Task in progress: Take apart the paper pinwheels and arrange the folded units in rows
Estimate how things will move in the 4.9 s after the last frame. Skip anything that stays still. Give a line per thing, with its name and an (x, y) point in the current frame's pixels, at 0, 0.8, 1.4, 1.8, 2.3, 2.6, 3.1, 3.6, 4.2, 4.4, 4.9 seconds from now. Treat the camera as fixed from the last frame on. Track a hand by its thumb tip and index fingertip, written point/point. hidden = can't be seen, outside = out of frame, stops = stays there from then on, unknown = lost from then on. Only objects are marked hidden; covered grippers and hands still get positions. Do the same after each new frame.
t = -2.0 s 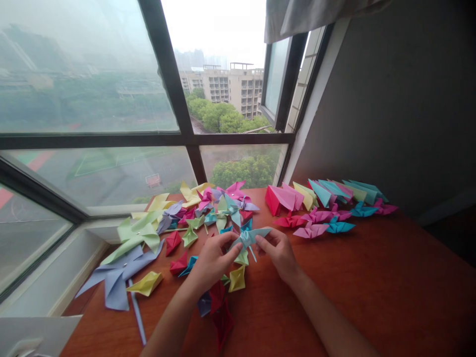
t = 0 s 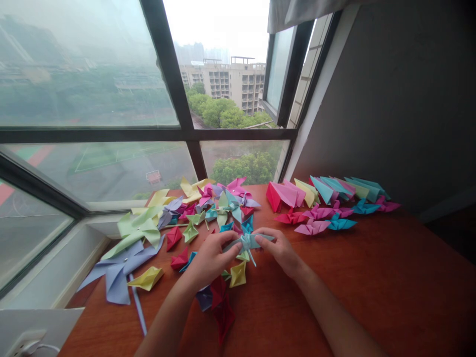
light blue paper crane: (248, 242) (250, 238) (250, 232) (247, 229) (247, 231) (252, 236) (253, 234) (251, 232) (247, 227) (245, 225) (301, 204)
left hand: (243, 245)/(243, 252) (239, 241)/(236, 246) (233, 233)/(226, 246) (234, 229)/(226, 245) (248, 243)/(240, 256) (253, 252)/(245, 263) (252, 248)/(247, 255) (248, 244)/(244, 254) (240, 235)/(238, 247) (241, 234)/(239, 245) (242, 235)/(242, 246)
right hand: (255, 238)/(251, 243) (266, 237)/(263, 241) (278, 227)/(278, 238) (272, 219)/(271, 229) (261, 231)/(259, 228) (261, 230)/(260, 233) (261, 235)/(259, 241) (256, 241)/(253, 245) (253, 243)/(252, 236) (254, 241)/(252, 239) (312, 212)/(311, 212)

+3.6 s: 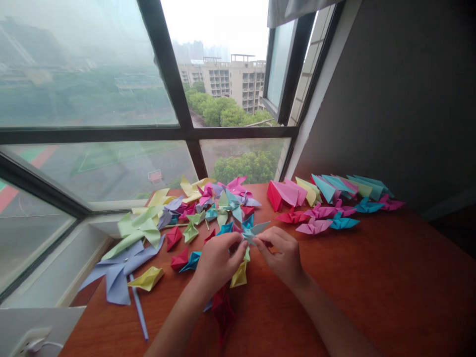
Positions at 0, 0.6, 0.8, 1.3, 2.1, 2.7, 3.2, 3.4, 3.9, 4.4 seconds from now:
light blue paper crane: (251, 232) (246, 227) (245, 225) (304, 203) (377, 221) (371, 217) stops
left hand: (248, 244)/(244, 255) (240, 235)/(238, 247) (241, 234)/(239, 245) (242, 235)/(242, 246) (245, 237)/(244, 247) (245, 237)/(243, 247) (240, 236)/(239, 246) (228, 229)/(227, 239) (198, 221)/(199, 219) (169, 217)/(159, 205)
right hand: (256, 241)/(254, 245) (253, 243)/(252, 236) (255, 240)/(252, 239) (313, 211)/(312, 211) (381, 225)/(381, 227) (372, 222)/(371, 223) (381, 223)/(381, 222) (365, 219)/(362, 215) (255, 230)/(250, 231) (255, 234)/(250, 236)

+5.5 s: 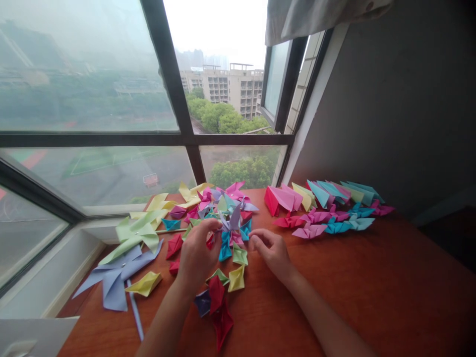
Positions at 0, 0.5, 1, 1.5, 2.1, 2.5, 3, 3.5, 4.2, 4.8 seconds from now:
lavender paper crane: (231, 219) (249, 238) (246, 239) (244, 241) (241, 247) (244, 257) (245, 257) (246, 250) (244, 239) (246, 232)
left hand: (218, 233)/(220, 227) (236, 243)/(240, 248) (234, 239)/(234, 227) (234, 243)/(238, 244) (233, 247)/(236, 248) (240, 256)/(239, 264) (232, 255)/(231, 261) (227, 251)/(225, 258) (230, 243)/(228, 252) (241, 246)/(241, 249)
right hand: (253, 237)/(249, 239) (262, 232)/(254, 232) (257, 239)/(254, 234) (252, 243)/(248, 242) (248, 248)/(245, 250) (251, 258)/(248, 261) (266, 259)/(260, 266) (273, 243)/(271, 256) (272, 225)/(271, 240) (259, 237)/(256, 241)

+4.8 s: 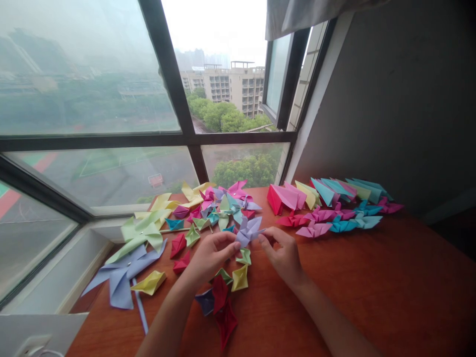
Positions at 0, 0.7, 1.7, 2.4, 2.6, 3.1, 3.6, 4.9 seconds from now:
lavender paper crane: (248, 231) (408, 214) (392, 218) stops
left hand: (244, 245)/(243, 248) (242, 241)/(243, 244) (243, 239)/(241, 242) (236, 236)/(237, 241) (226, 233)/(227, 236) (197, 224)/(199, 220) (209, 220)/(205, 210) (213, 211)/(208, 199)
right hand: (261, 236)/(259, 240) (424, 228)/(423, 229) (397, 226)/(399, 229) (321, 223)/(317, 220) (260, 233)/(256, 233) (254, 232)/(250, 234) stops

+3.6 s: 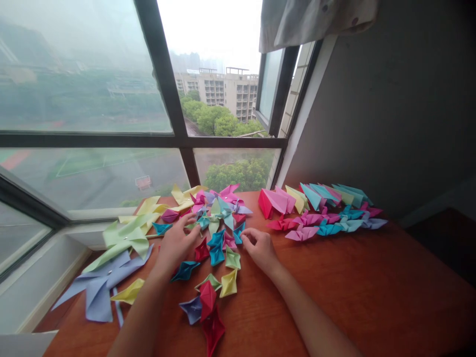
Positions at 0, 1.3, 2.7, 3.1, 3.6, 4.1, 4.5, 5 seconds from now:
pink paper crane: (199, 198) (201, 197) (229, 242) (232, 241) (232, 240) (234, 243) (233, 240) (230, 237)
left hand: (200, 224)/(196, 213) (204, 214)/(199, 202) (218, 237)/(219, 227) (225, 247)/(227, 250) (227, 246)/(229, 251) (231, 248)/(231, 254) (227, 244)/(223, 253) (218, 240)/(214, 249)
right hand: (243, 237)/(240, 239) (243, 236)/(240, 239) (239, 244)/(242, 252) (241, 236)/(244, 239) (240, 239)/(239, 238) (238, 238)/(236, 244) (248, 232)/(243, 240) (251, 228)/(248, 237)

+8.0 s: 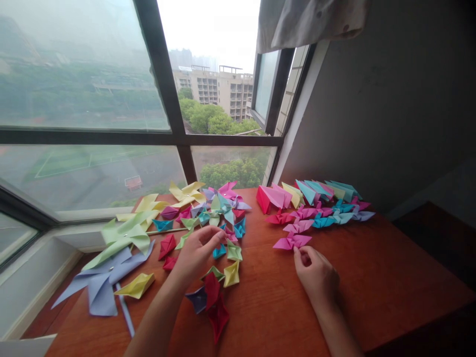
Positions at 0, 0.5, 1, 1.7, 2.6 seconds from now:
light blue paper crane: (226, 207) (226, 207) (225, 206) (225, 217) (233, 226)
left hand: (227, 234)/(226, 241) (199, 224)/(199, 229) (208, 228)/(210, 235) (208, 226)/(212, 236) (228, 237)/(230, 241)
right hand: (297, 250)/(300, 256) (273, 257)/(274, 266) (228, 217)/(224, 213) (237, 228)/(227, 215) (236, 232)/(236, 226)

